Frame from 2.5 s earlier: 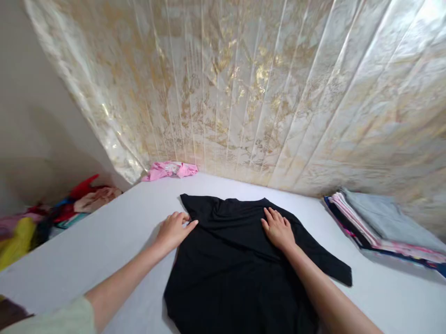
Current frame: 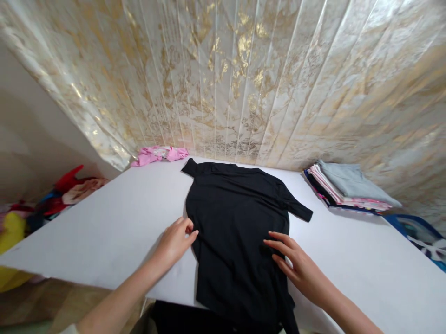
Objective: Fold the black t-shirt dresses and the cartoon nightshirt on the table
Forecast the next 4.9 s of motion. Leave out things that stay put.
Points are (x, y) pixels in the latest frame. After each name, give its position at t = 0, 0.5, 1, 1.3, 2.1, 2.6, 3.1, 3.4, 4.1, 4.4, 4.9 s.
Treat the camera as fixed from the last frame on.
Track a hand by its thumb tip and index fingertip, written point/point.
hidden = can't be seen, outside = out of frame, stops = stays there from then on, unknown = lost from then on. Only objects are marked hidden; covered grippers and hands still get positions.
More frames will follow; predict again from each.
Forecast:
black t-shirt dress: (238, 227) (233, 231) (233, 235) (236, 249) (228, 231) (231, 221) (230, 214) (233, 216) (234, 222) stops
left hand: (195, 232)/(191, 234) (166, 226)/(163, 226) (173, 268)/(175, 242) (164, 291)/(166, 295) (195, 188)/(191, 186) (229, 176)/(230, 175) (228, 170)/(226, 164) (233, 177)/(231, 171) (224, 181)/(223, 175) (199, 181)/(197, 174) (219, 197)/(216, 188)
right hand: (274, 255)/(263, 245) (291, 299)/(287, 300) (319, 298)/(313, 295) (355, 324)/outside (265, 213)/(267, 201) (248, 185)/(249, 180) (250, 178)/(253, 172) (250, 177)/(253, 171) (273, 196)/(274, 188) (272, 197)/(274, 189) (263, 205)/(263, 194)

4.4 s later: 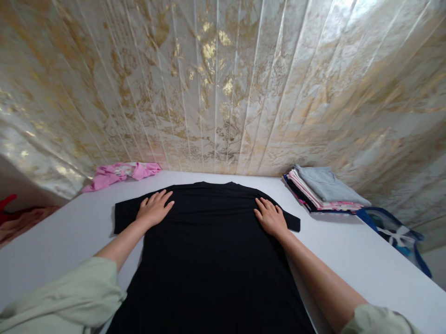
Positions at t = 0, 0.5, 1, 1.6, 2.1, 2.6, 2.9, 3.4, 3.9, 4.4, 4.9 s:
black t-shirt dress: (213, 249) (216, 249) (214, 241) (214, 246) (211, 253) (208, 259) (210, 257) (209, 243) (209, 236) stops
left hand: (173, 202)/(171, 193) (198, 220)/(195, 208) (196, 197)/(193, 189) (191, 213)/(188, 202) (191, 218)/(187, 205) outside/(203, 310) (203, 263)/(204, 239) (205, 258)/(207, 241) (242, 216)/(240, 204) (240, 216)/(239, 204) (238, 216)/(234, 215)
right hand: (256, 210)/(257, 200) (247, 222)/(247, 209) (241, 201)/(244, 192) (241, 199)/(243, 190) (255, 232)/(259, 217) outside/(235, 307) (242, 283)/(236, 254) (291, 225)/(286, 222) (289, 201)/(292, 206) (283, 201)/(283, 202) (266, 207)/(259, 204)

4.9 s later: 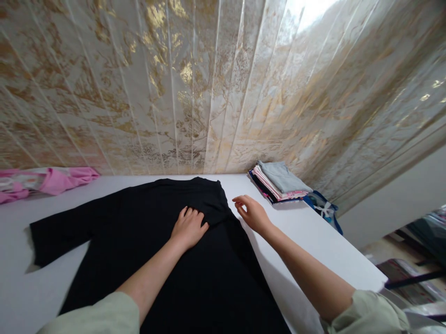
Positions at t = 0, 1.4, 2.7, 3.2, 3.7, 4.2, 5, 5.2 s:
black t-shirt dress: (174, 252) (173, 251) (173, 256) (182, 261) (174, 265) (168, 265) (173, 253) (173, 254)
left hand: (207, 222)/(204, 221) (200, 210)/(202, 203) (205, 223)/(216, 223) (199, 216)/(207, 215) (50, 220)/(32, 224) (38, 222)/(32, 227) (145, 190)/(144, 184) (149, 190)/(144, 182)
right hand: (235, 209)/(229, 206) (218, 191)/(219, 184) (226, 213)/(220, 207) (211, 209)/(214, 198) stops

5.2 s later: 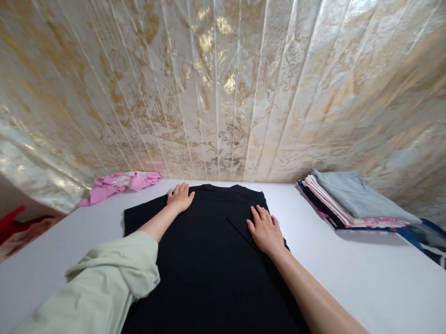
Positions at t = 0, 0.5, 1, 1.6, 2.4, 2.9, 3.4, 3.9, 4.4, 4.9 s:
black t-shirt dress: (212, 258) (215, 256) (211, 261) (213, 268) (215, 262) (217, 261) (218, 260) (217, 263) (218, 262) (217, 275)
left hand: (194, 192)/(191, 185) (201, 192)/(200, 186) (138, 208)/(130, 208) (174, 202)/(172, 201) (189, 204)/(185, 196) (197, 209)/(190, 198) (197, 206)/(189, 196) (201, 216)/(191, 204) (203, 208)/(194, 198) (189, 217)/(185, 204)

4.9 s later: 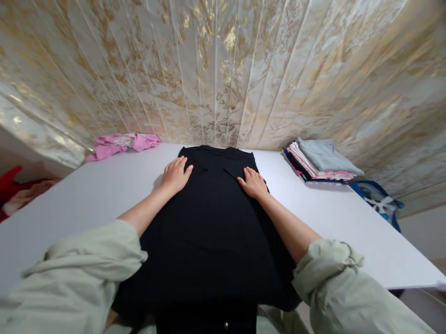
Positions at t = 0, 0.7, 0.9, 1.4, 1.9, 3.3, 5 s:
black t-shirt dress: (213, 212) (213, 223) (215, 225) (208, 226) (209, 227) (211, 206) (211, 211)
left hand: (190, 169)/(186, 161) (170, 225)/(168, 205) (142, 260)/(142, 237) (120, 265)/(113, 270) (125, 282)/(117, 282) (187, 164)/(182, 158) unknown
right hand: (239, 178)/(245, 169) (237, 281)/(226, 251) (252, 293)/(238, 265) (269, 278)/(263, 251) (275, 273)/(269, 248) (237, 171)/(245, 164) (181, 167)/(179, 160)

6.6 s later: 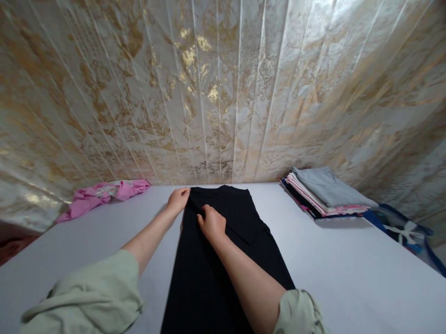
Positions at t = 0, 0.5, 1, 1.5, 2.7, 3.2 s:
black t-shirt dress: (222, 256) (222, 255) (223, 255) (223, 262) (234, 333) (225, 300)
left hand: (194, 190)/(193, 189) (198, 197)/(199, 193) (196, 200)/(202, 194) (190, 226)/(199, 222) outside outside
right hand: (200, 215)/(202, 210) (202, 216)/(205, 203) (204, 214)/(202, 207) (211, 212)/(211, 209) unknown

